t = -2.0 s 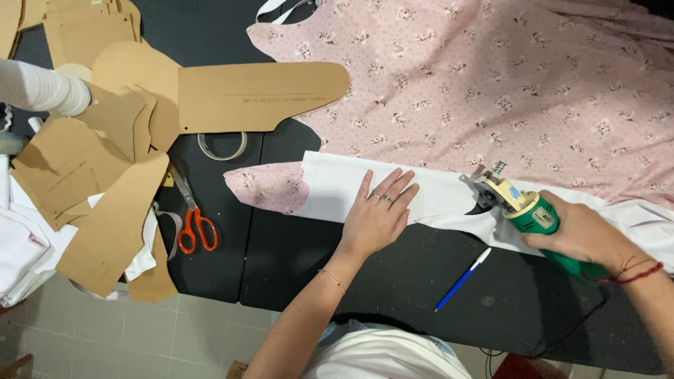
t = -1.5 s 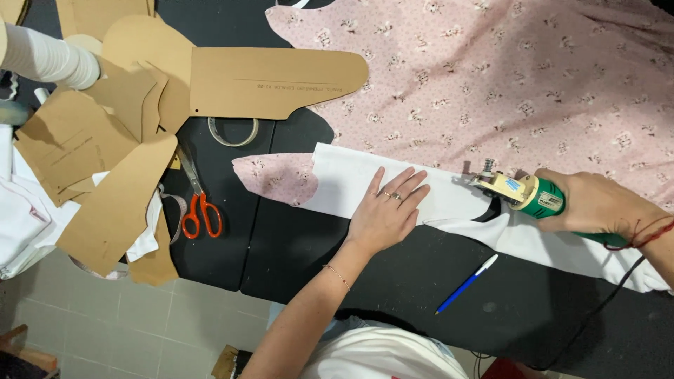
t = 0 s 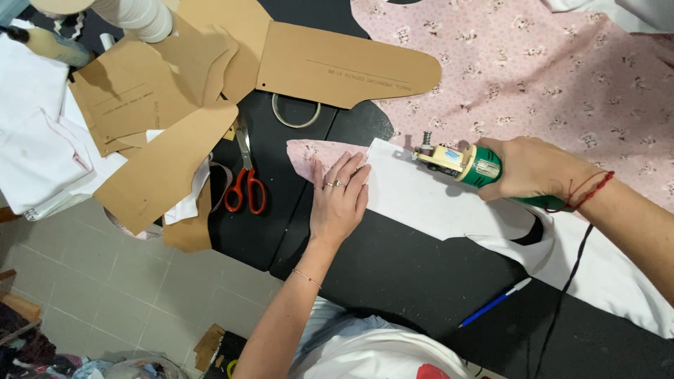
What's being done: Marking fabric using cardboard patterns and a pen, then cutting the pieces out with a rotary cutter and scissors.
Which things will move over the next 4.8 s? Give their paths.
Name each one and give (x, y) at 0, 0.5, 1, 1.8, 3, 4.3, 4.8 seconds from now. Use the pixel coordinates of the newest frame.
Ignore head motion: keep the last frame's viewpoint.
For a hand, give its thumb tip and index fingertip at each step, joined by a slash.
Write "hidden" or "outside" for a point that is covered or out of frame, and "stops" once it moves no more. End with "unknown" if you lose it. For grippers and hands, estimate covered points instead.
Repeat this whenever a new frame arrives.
green electric rotary cutter: (481, 166) (438, 149) (497, 224) (415, 314) (356, 203) hidden outside
left hand: (365, 183)/(369, 167) (361, 182)/(365, 167) (357, 186)/(361, 173) (334, 211)/(352, 202) (319, 209)/(330, 195) (342, 304)/(349, 288) (341, 301)/(349, 281)
right hand: (483, 196)/(480, 166) (440, 180)/(445, 143) (470, 239)/(503, 200) (397, 314)/(427, 296) (332, 187)/(373, 204) unknown

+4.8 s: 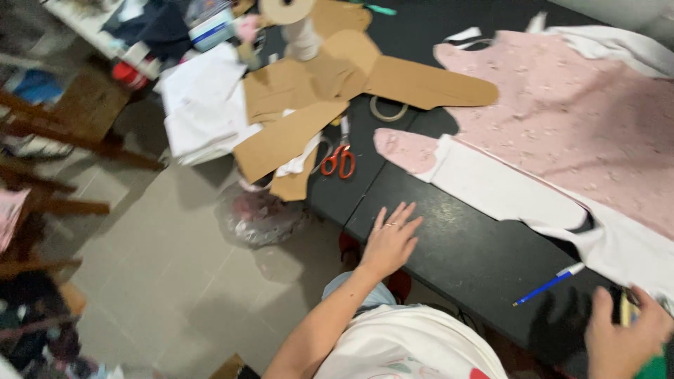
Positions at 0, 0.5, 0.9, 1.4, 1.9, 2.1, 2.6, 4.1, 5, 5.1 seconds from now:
long white fabric piece: (505, 192) (505, 192) (505, 192) (505, 192) (505, 192) (502, 188) (511, 176) (306, 160) (243, 141) (241, 144)
white cut fabric piece: (205, 124) (205, 124) (205, 124) (205, 124) (205, 124) (205, 124) (205, 124) (205, 124) (190, 116) (187, 117)
left hand: (412, 234)/(421, 217) (569, 135)/(573, 134) (425, 95)/(437, 95) (430, 97)/(444, 96) (448, 151)/(447, 145) (448, 157)/(441, 142) (445, 152)/(440, 156) (202, 137)/(203, 131) (161, 121)/(150, 112) (175, 127)/(168, 119)
right hand: (611, 293)/(641, 290) (626, 135)/(652, 115) (673, 239)/(664, 215) (669, 202)/(644, 188) (599, 223)/(603, 218) (571, 217)/(583, 216) (572, 198)/(587, 195) (306, 167)/(311, 160) (239, 142)/(243, 137) (238, 145)/(241, 138)

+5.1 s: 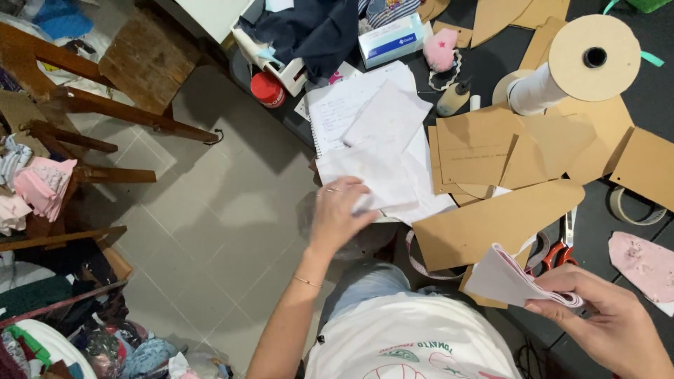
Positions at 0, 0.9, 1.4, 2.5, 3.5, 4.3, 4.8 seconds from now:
long white fabric piece: (508, 280) (503, 297) (538, 272) (419, 210) (408, 177) (391, 164) (391, 164)
small pink floral fabric scrap: (645, 265) (645, 265) (645, 265) (645, 265) (645, 265) (645, 265) (673, 277)
white cut fabric piece: (369, 179) (335, 107) stops
left hand: (372, 207)/(364, 194) (366, 169)/(342, 154) (350, 180)/(372, 161) (354, 171)/(389, 161) (453, 246)/(453, 188) (492, 218)/(505, 209) outside
right hand: (536, 307)/(534, 292) (530, 318)/(521, 318) (577, 290)/(574, 269) (484, 265)/(465, 275) (454, 208)/(461, 198) outside outside

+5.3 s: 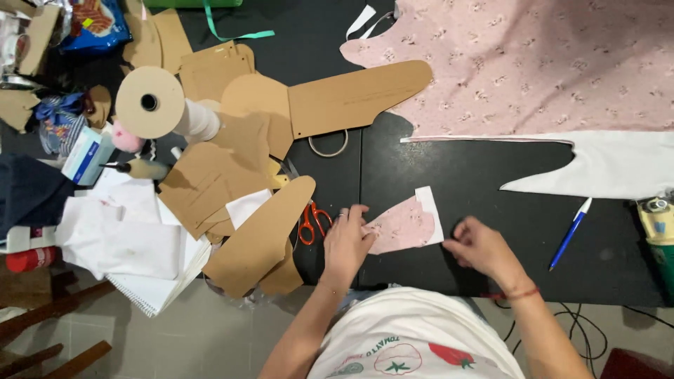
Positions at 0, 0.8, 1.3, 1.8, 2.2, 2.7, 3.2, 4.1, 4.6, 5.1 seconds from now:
small pink floral fabric scrap: (403, 224) (379, 230) stops
blue and white pen: (570, 235) (496, 228) (462, 225) (420, 221) (398, 221) (350, 217) (335, 219) (319, 209) (349, 204) (348, 201)
long tapered cardboard pattern: (260, 238) (260, 238) (260, 238) (247, 246) (261, 236) (266, 233) (212, 222) (189, 217) stops
small folded white fabric piece: (247, 207) (247, 207) (247, 207) (247, 207) (247, 207) (247, 207) (247, 207) (294, 208) (329, 193) (329, 191)
notched cardboard pattern: (281, 276) (281, 276) (281, 276) (281, 276) (281, 276) (281, 276) (281, 276) (330, 242) (351, 234) (350, 236)
stack of curved cardboard patterns: (211, 177) (211, 177) (211, 177) (211, 177) (211, 177) (211, 177) (211, 177) (211, 177) (211, 177) (202, 162)
left hand: (371, 234)/(367, 210) (334, 236)/(334, 235) (307, 232)/(309, 231) (265, 222)/(262, 213) (236, 235)/(216, 218) (250, 244)/(215, 221) (166, 249)/(165, 246) (269, 254)/(260, 239) (213, 235)/(201, 207) (152, 221)/(151, 208)
right hand: (450, 242)/(458, 238) (467, 215)/(476, 215) (430, 210)/(434, 209) (389, 207)/(384, 202) (365, 212)/(362, 208) (322, 209)/(320, 202) (302, 212)/(301, 209) (290, 209)/(307, 206) (320, 194)/(338, 199) (320, 192)/(336, 197)

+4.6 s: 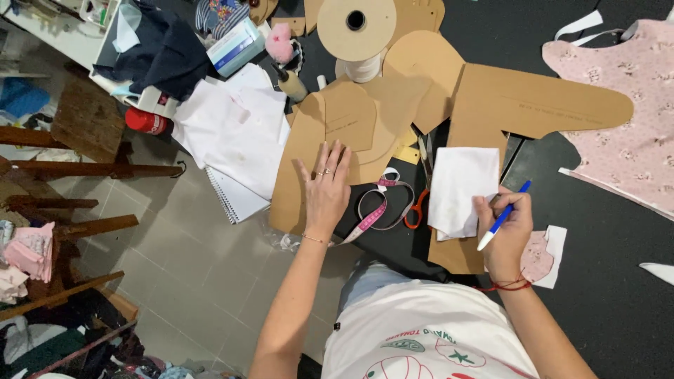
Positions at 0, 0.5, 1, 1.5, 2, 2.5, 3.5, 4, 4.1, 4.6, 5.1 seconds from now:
small pink floral fabric scrap: (537, 256) (537, 256) (537, 256) (537, 256) (537, 256) (537, 256) (549, 262) (563, 268) (573, 273) (585, 283) (585, 283)
blue and white pen: (503, 216) (503, 212) (453, 185) (348, 156) (519, 234) (615, 281) (581, 288) (600, 313) (624, 322) outside outside
small oval cardboard pattern: hidden hidden hidden hidden (461, 206) (555, 270) (629, 262) stops
small folded white fabric piece: (463, 192) (461, 188) (423, 177) stops
notched cardboard pattern: (461, 240) (456, 241) (425, 222) stops
stack of curved cardboard patterns: (356, 126) (350, 102) (360, 107) (364, 92) (370, 114) (376, 128) stops
left hand: (338, 180)/(350, 150) (304, 143)/(310, 130) (305, 139)/(299, 156) (311, 138)/(308, 138) (350, 183)/(367, 173) (488, 251)/(488, 250) (535, 297)/(540, 305) (552, 307)/(561, 310) (556, 306)/(571, 307) outside outside/(657, 355)
right hand: (482, 193)/(503, 207) (482, 191)/(499, 203) (422, 182)/(442, 179) (335, 157)/(348, 153) (482, 213)/(506, 224) (577, 266)/(602, 273) (564, 302)/(575, 290) (574, 323)/(591, 321) (594, 325)/(601, 320) (648, 316)/outside (657, 338)/outside

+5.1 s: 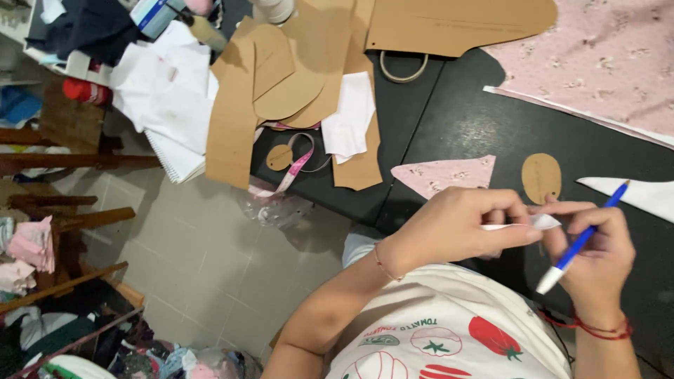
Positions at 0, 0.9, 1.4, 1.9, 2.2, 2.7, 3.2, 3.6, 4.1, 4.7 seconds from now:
blue and white pen: (582, 237) (494, 169) (492, 155) (582, 185) (533, 207) (580, 198) (568, 193) (567, 192) (491, 174) (496, 169)
small oval cardboard pattern: (541, 178) (541, 178) (541, 178) (541, 178) (541, 178) (541, 178) (539, 175) (540, 177) (457, 184) (457, 179)
left hand: (534, 236)/(517, 234) (418, 182)/(417, 170) (414, 169)/(412, 158) (470, 232)/(468, 219) (473, 203)/(473, 200) (485, 216)/(489, 209) (471, 238)/(483, 198) (429, 191)/(436, 185) (423, 191)/(432, 191) (441, 200)/(454, 190)
right hand: (542, 230)/(572, 232) (486, 179)/(488, 163) (486, 169)/(489, 156) (541, 183)/(571, 186) (506, 205)/(529, 212) (542, 192)/(574, 199) (536, 196)/(567, 190) (537, 196)/(570, 188) (476, 185)/(492, 178) (487, 180)/(500, 173)

